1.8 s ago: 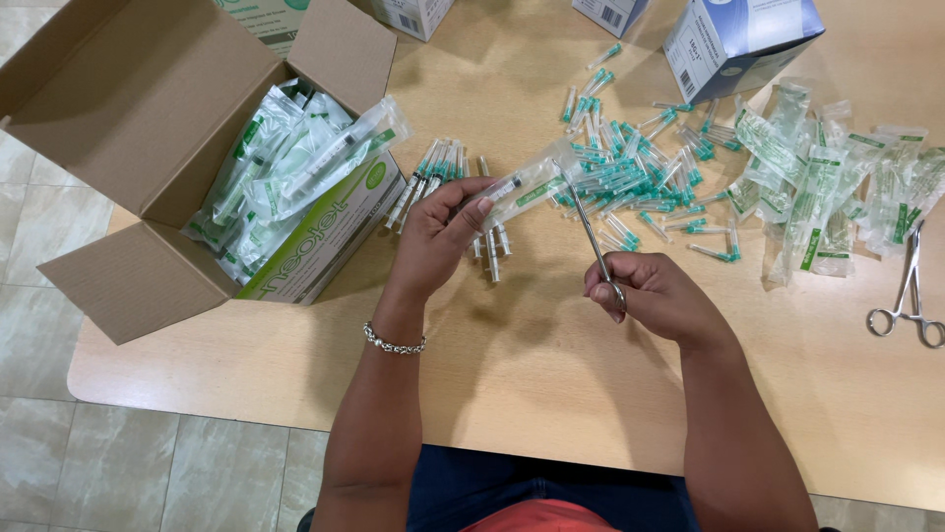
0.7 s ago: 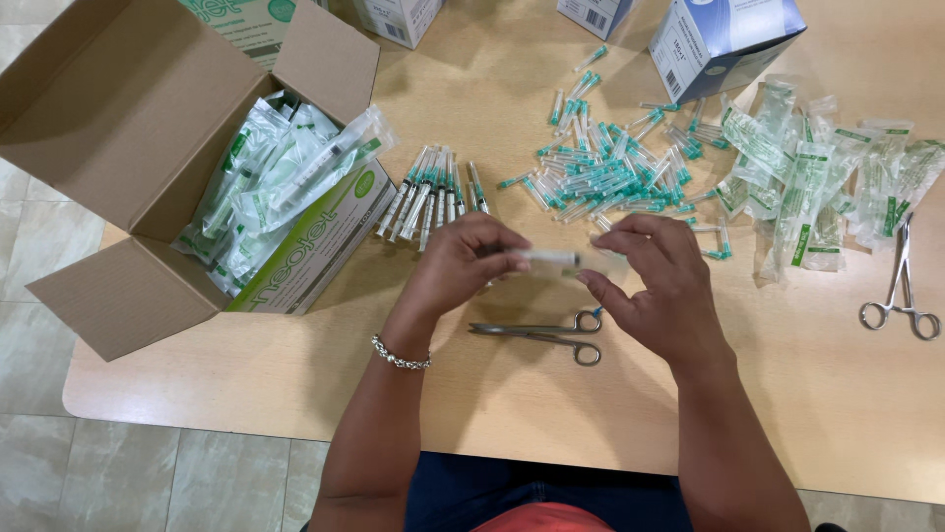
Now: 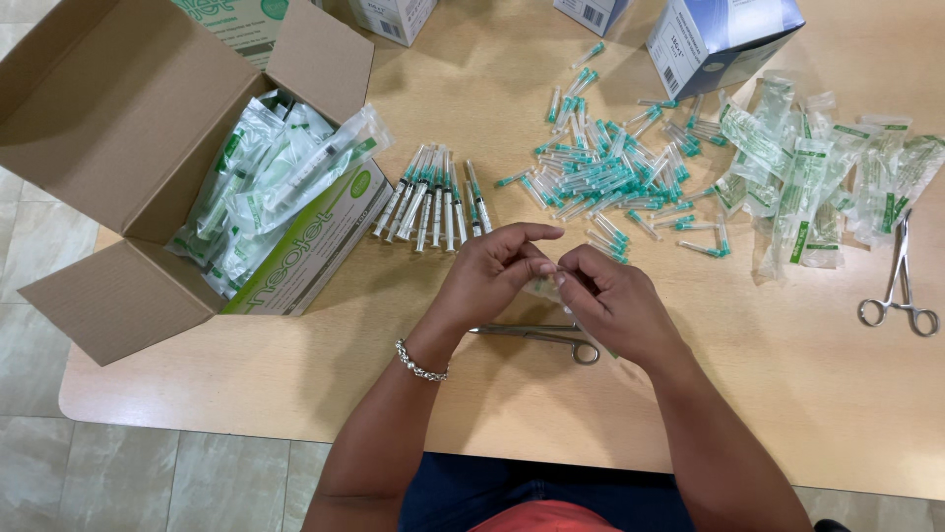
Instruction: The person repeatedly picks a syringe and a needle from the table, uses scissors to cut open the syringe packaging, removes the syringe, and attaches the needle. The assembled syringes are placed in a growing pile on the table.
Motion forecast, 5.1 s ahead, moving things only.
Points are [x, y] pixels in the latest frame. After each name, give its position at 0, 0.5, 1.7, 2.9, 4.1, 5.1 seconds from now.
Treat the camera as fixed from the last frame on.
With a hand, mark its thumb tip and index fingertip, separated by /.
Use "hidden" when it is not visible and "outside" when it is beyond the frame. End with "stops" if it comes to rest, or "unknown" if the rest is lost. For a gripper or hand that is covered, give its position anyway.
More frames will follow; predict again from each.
clear and green syringe wrapper: [564, 296] [526, 248] [794, 163] hidden hidden hidden
small plastic syringe: [569, 299] hidden hidden [525, 237] [542, 257] [469, 232]
capped needle with teal hub: hidden hidden hidden [615, 220] [592, 241] hidden
left hand: [552, 264]/[558, 234] [480, 210]/[472, 177] [537, 239]/[542, 239] [531, 230]/[544, 228] [562, 260]/[566, 243] [435, 199]/[431, 180]
right hand: [559, 274]/[558, 276] [577, 253]/[573, 272] [781, 193]/[781, 166] [611, 223]/[615, 207] [610, 234]/[616, 224] [608, 223]/[600, 220]

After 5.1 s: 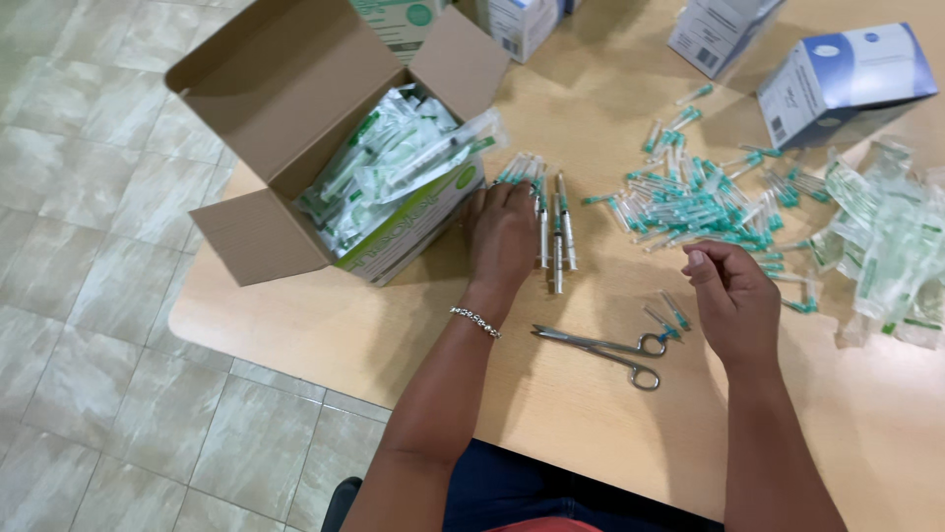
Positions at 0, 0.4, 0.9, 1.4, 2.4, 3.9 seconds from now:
steel scissors: [598, 349] [598, 349] [589, 340] [691, 231] [627, 269] [671, 265]
clear and green syringe wrapper: [440, 155] [440, 155] [458, 151] [590, 204] [593, 223] [597, 215]
small plastic syringe: [563, 238] [535, 220] [535, 220] hidden hidden hidden
small plastic syringe: [428, 158] [437, 156] [449, 154] [590, 215] [595, 231] [584, 225]
left hand: [529, 204]/[528, 186] [484, 181]/[442, 130] [444, 157]/[446, 131] [609, 212]/[609, 203] [614, 229]/[611, 222] [594, 228]/[589, 223]
right hand: [697, 255]/[689, 251] [673, 299]/[667, 296] [606, 350]/[606, 328] [687, 259]/[683, 251] [641, 295]/[642, 267] [656, 322]/[662, 312]

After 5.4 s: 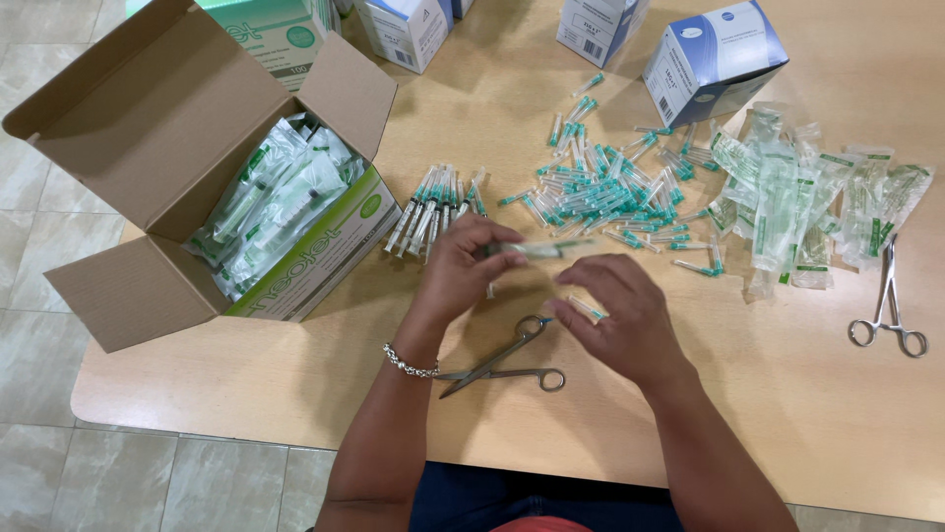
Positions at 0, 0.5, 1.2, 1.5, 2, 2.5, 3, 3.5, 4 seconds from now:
clear and green syringe wrapper: [537, 250] [560, 279] [574, 314] [610, 255] [600, 249] [594, 256] [644, 231] [646, 236] [797, 204]
small plastic syringe: [532, 251] [557, 278] [570, 320] [590, 267] [567, 259] [560, 264] [549, 247] [550, 250] [482, 204]
left hand: [521, 250]/[519, 236] [547, 279]/[551, 250] [550, 266]/[536, 229] [568, 297]/[564, 279] [561, 270]/[555, 255] [561, 275]/[559, 254] [533, 256]/[546, 244] [532, 256]/[544, 245] [470, 214]/[471, 204]
right hand: [550, 302]/[555, 280] [563, 289]/[566, 274] [564, 288]/[571, 283] [626, 232]/[649, 239] [612, 247]/[631, 237] [597, 253]/[614, 250] [742, 211]/[741, 221] [675, 229]/[674, 236] [818, 209]/[821, 220]

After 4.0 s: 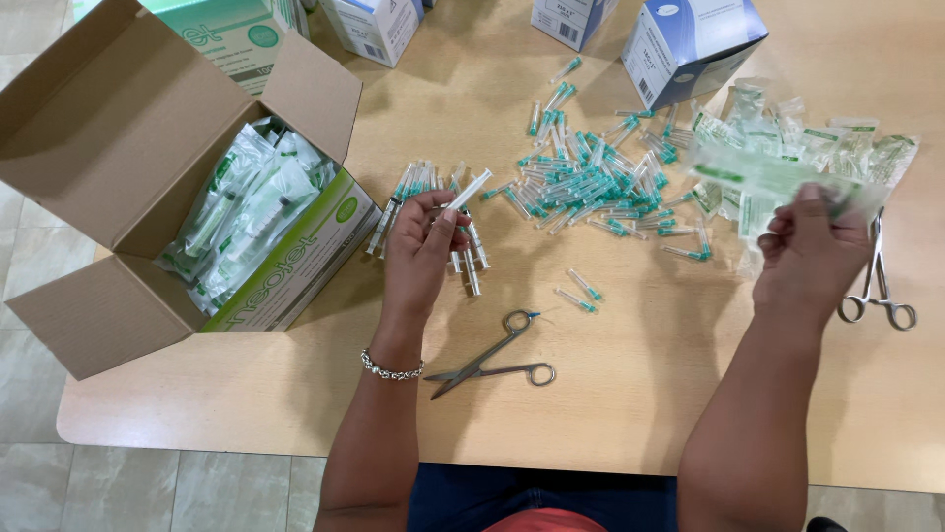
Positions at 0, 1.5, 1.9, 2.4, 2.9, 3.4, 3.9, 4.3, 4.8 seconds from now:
steel scissors: [492, 362] [492, 362] [492, 362] [492, 362] [492, 362] [492, 362] [492, 362] [492, 362] [492, 381]
clear and green syringe wrapper: [783, 180] [788, 130] stops
small plastic syringe: [462, 198] [503, 243] [526, 263] [521, 267] [534, 266] hidden hidden hidden hidden
capped needle with teal hub: hidden [604, 235] [587, 242] [569, 256] [583, 246] hidden hidden hidden hidden
left hand: [450, 210]/[451, 199] [511, 237]/[514, 221] [550, 267]/[549, 251] [551, 271]/[546, 247] [558, 261]/[559, 251] [413, 213]/[412, 191] [415, 199]/[410, 184] [274, 234]/[249, 208] [239, 198]/[211, 206]
right hand: [804, 185]/[808, 196] [604, 233]/[614, 229] [596, 235]/[616, 224] [575, 256]/[580, 251] [580, 245]/[578, 238] [567, 305]/[570, 292] [546, 291]/[556, 283] [551, 307]/[549, 297] [527, 363]/[506, 359]

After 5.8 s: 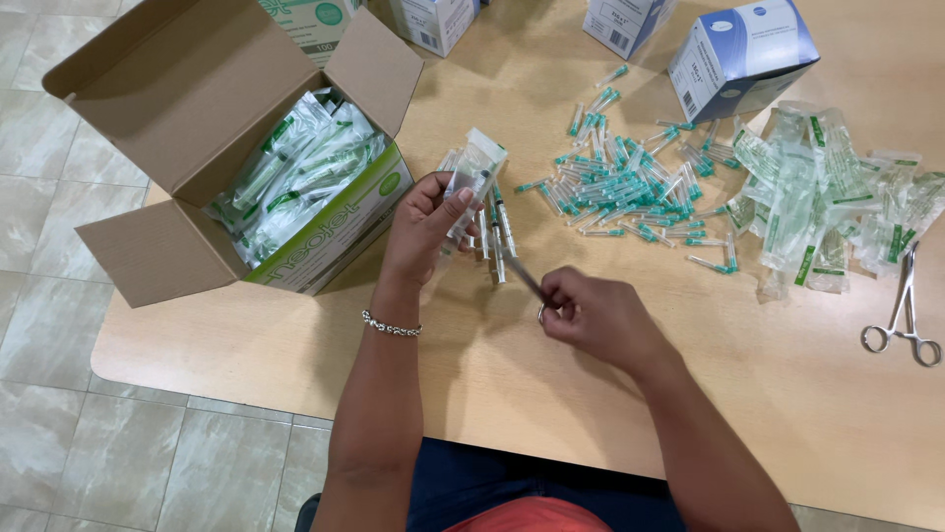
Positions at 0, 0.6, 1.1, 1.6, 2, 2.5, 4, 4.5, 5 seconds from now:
steel scissors: [526, 276] [565, 255] [577, 253] [576, 259] [574, 255] [525, 341] stops
clear and green syringe wrapper: [467, 189] [503, 209] [504, 212] [507, 212] [498, 201] [492, 179] [542, 245] [482, 198] [568, 239]
small plastic syringe: [468, 198] [497, 223] [496, 226] [498, 227] [492, 214] [487, 196] [565, 259] [617, 240] [650, 253]
left hand: [467, 188]/[468, 186] [505, 218]/[504, 211] [506, 223]/[503, 217] [505, 224]/[504, 218] [495, 213]/[499, 208] [486, 205]/[479, 193] [513, 224]/[510, 206] [433, 181]/[428, 161] [521, 224]/[514, 190]
right hand: [543, 318]/[546, 297] [564, 304]/[559, 287] [581, 309]/[567, 288] [579, 311]/[567, 293] [568, 310]/[571, 304] [561, 373]/[562, 335] [567, 274]/[569, 284] [624, 243]/[609, 245] [621, 258]/[618, 254]

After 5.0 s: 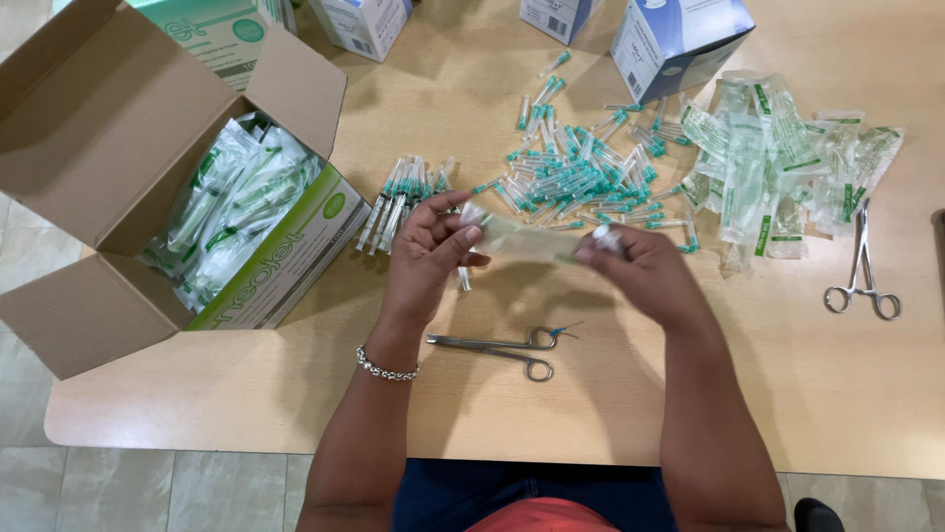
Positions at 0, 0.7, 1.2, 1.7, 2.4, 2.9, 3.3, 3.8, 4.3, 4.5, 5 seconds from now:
clear and green syringe wrapper: [524, 241] [762, 281] stops
small plastic syringe: [610, 242] [881, 212] [512, 244] [478, 228] [473, 234] [487, 238] [493, 239] [405, 187] [416, 222] stops
capped needle with teal hub: hidden hidden hidden [578, 249] [544, 242] [543, 241] [547, 239] [429, 145] [435, 181] stops
left hand: [476, 229]/[465, 195] [470, 226]/[472, 215] [517, 240]/[529, 228] [476, 222]/[484, 211] [468, 220]/[446, 220] [486, 228]/[477, 209] [503, 240]/[490, 224] [400, 205]/[398, 180] [352, 193]/[357, 206] [173, 218]/[200, 193] [200, 214]/[184, 209]
right hand: [582, 251]/[579, 247] [851, 220]/[879, 206] [523, 267]/[531, 247] [573, 243]/[572, 228] [554, 243]/[552, 237] [550, 240]/[547, 234] [556, 235]/[548, 236] [598, 211]/[593, 200] [607, 213]/[599, 203] [606, 213]/[598, 203] [587, 225]/[581, 214]

